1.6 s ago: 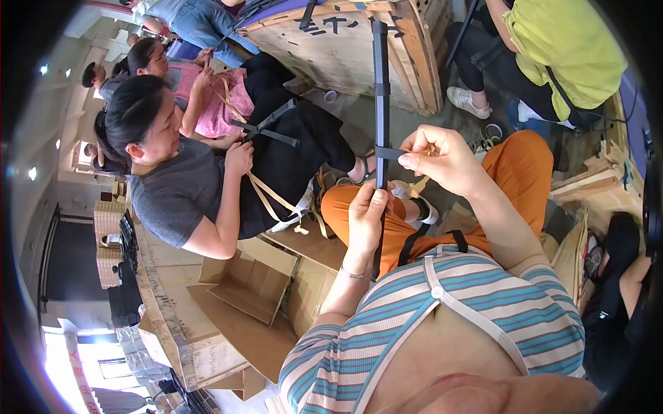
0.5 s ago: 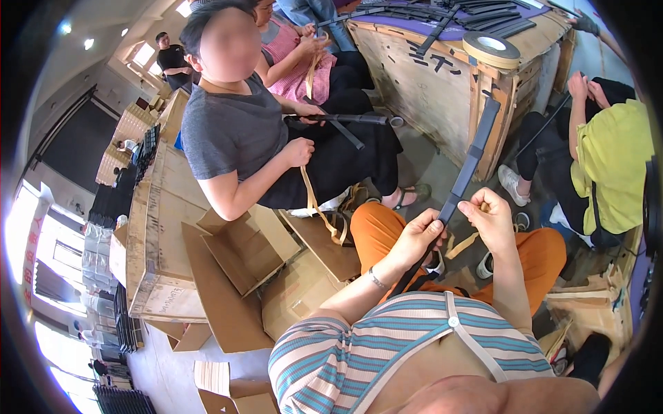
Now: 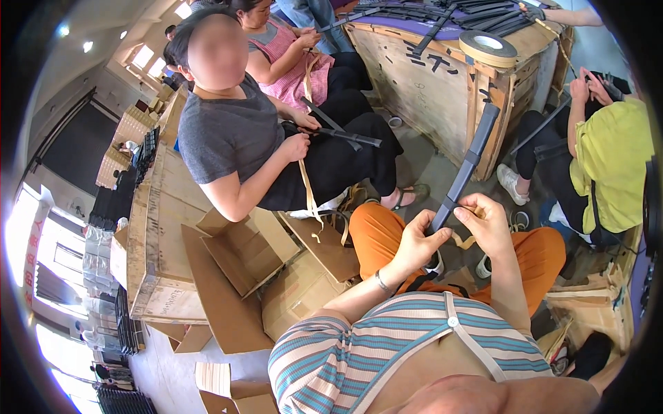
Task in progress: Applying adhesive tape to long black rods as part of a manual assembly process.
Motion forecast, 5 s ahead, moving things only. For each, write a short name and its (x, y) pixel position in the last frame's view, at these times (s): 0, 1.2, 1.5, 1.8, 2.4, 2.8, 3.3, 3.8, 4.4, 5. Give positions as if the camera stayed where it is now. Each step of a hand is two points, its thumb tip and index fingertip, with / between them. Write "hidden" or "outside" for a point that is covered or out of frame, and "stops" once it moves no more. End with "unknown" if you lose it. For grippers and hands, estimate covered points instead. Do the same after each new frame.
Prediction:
black tape strip with tan backing: (471, 214) (477, 220) (479, 218) (475, 227) (475, 202) (475, 206) (474, 208) (471, 206) (468, 203) (452, 229)
left hand: (449, 229)/(443, 228) (445, 223)/(447, 222) (445, 225)/(448, 227) (443, 225)/(447, 228) (437, 211)/(447, 223) (436, 210)/(447, 225) (440, 210)/(450, 225) (441, 209)/(451, 224) (437, 209)/(448, 223) (440, 222)/(447, 230)
right hand: (457, 206)/(462, 208) (464, 213)/(478, 222) (462, 215)/(478, 224) (461, 216)/(477, 225) (461, 203)/(468, 200) (462, 202)/(471, 206) (464, 204)/(466, 201) (460, 202)/(460, 201) (458, 200)/(457, 199) (454, 194)/(453, 194)

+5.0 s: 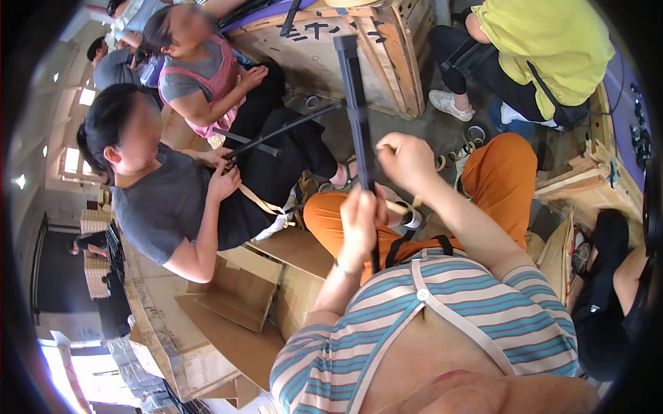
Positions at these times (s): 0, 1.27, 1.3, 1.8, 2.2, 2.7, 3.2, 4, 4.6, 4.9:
long black rod: (365, 160) (363, 160) (365, 160) (374, 160) (389, 161) (382, 167) (372, 158) (364, 170) (356, 159) (359, 176)
black tape strip with tan backing: (399, 186) (418, 176) (417, 176) (402, 200) (405, 172) (411, 196) (408, 171) (389, 186) (383, 172) (395, 198)
left hand: (373, 193)/(387, 195) (379, 177)/(381, 184) (384, 179)/(384, 185) (394, 176)/(392, 183) (409, 186)/(403, 190) (401, 187)/(402, 190) (378, 203)/(391, 209) (343, 193)/(381, 200) (336, 189)/(374, 195) (376, 203)/(378, 206)
right hand: (383, 151)/(383, 151) (410, 175)/(406, 168) (409, 178)/(403, 170) (392, 193)/(383, 165) (410, 162)/(400, 154) (408, 198)/(401, 191) (411, 181)/(419, 189) (382, 188)/(383, 182) (371, 180)/(376, 172) (386, 206)/(391, 202)

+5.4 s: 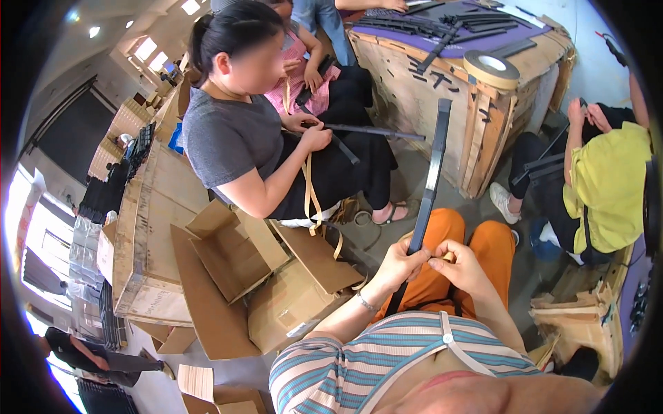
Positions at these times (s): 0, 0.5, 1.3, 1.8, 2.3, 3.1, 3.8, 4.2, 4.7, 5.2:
long black rod: (423, 219) (424, 218) (435, 206) (433, 207) (432, 206) (432, 209) (428, 209) (439, 224) (449, 227) (448, 223)
black tape strip with tan backing: (441, 260) (445, 258) (452, 235) (446, 235) (439, 237) (442, 221) (449, 218) (456, 234) (459, 241) (461, 236)
left hand: (429, 249)/(426, 252) (430, 250)/(424, 253) (409, 228)/(428, 242) (407, 226)/(428, 241) (407, 224)/(426, 241) (411, 207)/(433, 227) (423, 227)/(412, 218) (432, 235)/(421, 234) (440, 231)/(430, 242) (442, 228)/(435, 237)
right hand: (431, 261)/(438, 259) (433, 261)/(436, 261) (436, 235)/(439, 239) (430, 235)/(432, 240) (426, 235)/(428, 242) (428, 218)/(430, 221) (438, 217)/(439, 214) (446, 231)/(447, 233) (450, 238)/(451, 238) (452, 233)/(453, 233)

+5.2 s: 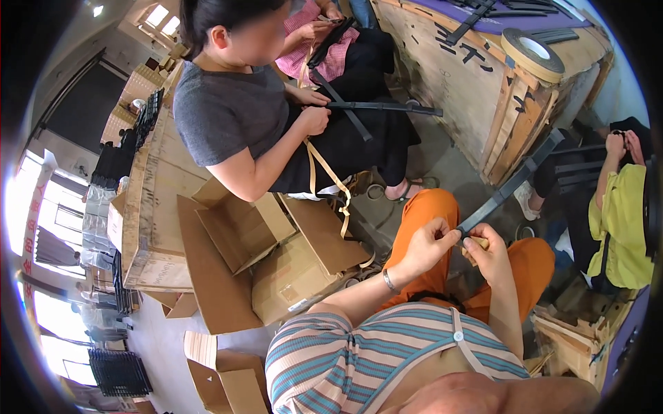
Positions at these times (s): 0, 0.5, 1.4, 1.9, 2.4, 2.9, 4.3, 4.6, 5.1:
long black rod: (464, 228) (476, 240) (476, 246) (476, 247) (469, 250) (469, 248) (468, 239) stops
black tape strip with tan backing: (476, 245) (468, 261) (467, 268) (466, 271) (459, 274) (464, 269) stops
left hand: (457, 232)/(447, 239) (440, 250)/(444, 242) outside/(277, 398) outside/(249, 407) outside (427, 292)/(430, 271) (441, 268)/(439, 241) (442, 269)/(450, 243) (441, 274)/(447, 246)
right hand: (466, 240)/(467, 239) (464, 252)/(464, 248) (459, 263)/(460, 259) (458, 265)/(459, 260) (454, 266)/(456, 261) (454, 265)/(455, 262) (452, 258)/(454, 257) (454, 257)/(457, 256) (455, 262)/(458, 263)

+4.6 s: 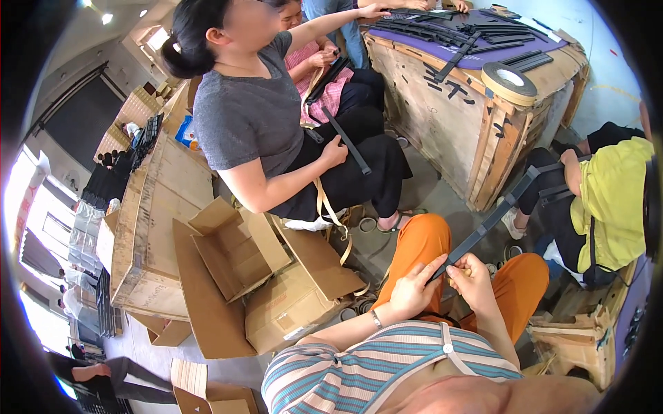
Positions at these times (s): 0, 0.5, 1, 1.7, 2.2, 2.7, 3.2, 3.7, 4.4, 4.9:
long black rod: (461, 249) (459, 252) (460, 206) (460, 207) (472, 201) (468, 202) (463, 204) (458, 204) (490, 245) (419, 235)
black tape strip with tan backing: (458, 270) (457, 274) (466, 247) (477, 239) (479, 242) (473, 244) (468, 244) (464, 243) (473, 266) (476, 241)
left hand: (439, 280)/(445, 254) (439, 284)/(442, 257) (431, 246)/(423, 232) (438, 236)/(433, 234) (443, 233)/(449, 243) (438, 221)/(445, 242) (435, 222)/(441, 257) (442, 230)/(446, 244) (463, 269)/(450, 258) (436, 268)/(434, 266)
right hand: (450, 268)/(452, 267) (451, 271)/(454, 273) (457, 246)/(466, 253) (463, 234)/(467, 237) (466, 239)/(470, 242) (465, 240)/(474, 250) (455, 240)/(466, 248) (453, 240)/(455, 237) (457, 251)/(457, 252) (470, 241)/(468, 234)

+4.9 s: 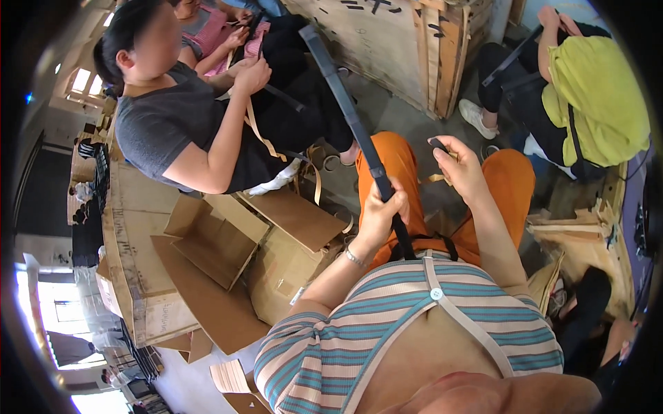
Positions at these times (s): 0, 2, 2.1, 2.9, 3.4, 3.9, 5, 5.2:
long black rod: (373, 160) (411, 123) (411, 127) (386, 160) (391, 173) (383, 159) (401, 131) (400, 132)
black tape strip with tan backing: (440, 150) (426, 156) (421, 160) (404, 182) (374, 193) (390, 179) (408, 184) (408, 186)
left hand: (403, 190)/(401, 189) (429, 173)/(425, 179) (431, 177)/(425, 185) (401, 194)/(398, 198) (397, 220)/(395, 226) (370, 210)/(376, 221) (349, 170)/(387, 190) (349, 173)/(388, 191)
right hand: (434, 152)/(429, 144) (428, 167)/(432, 169) (430, 172)/(437, 175) (409, 179)/(410, 184) (378, 190)/(382, 193) (394, 174)/(399, 178) (397, 163)/(400, 167) (396, 166)/(399, 169)

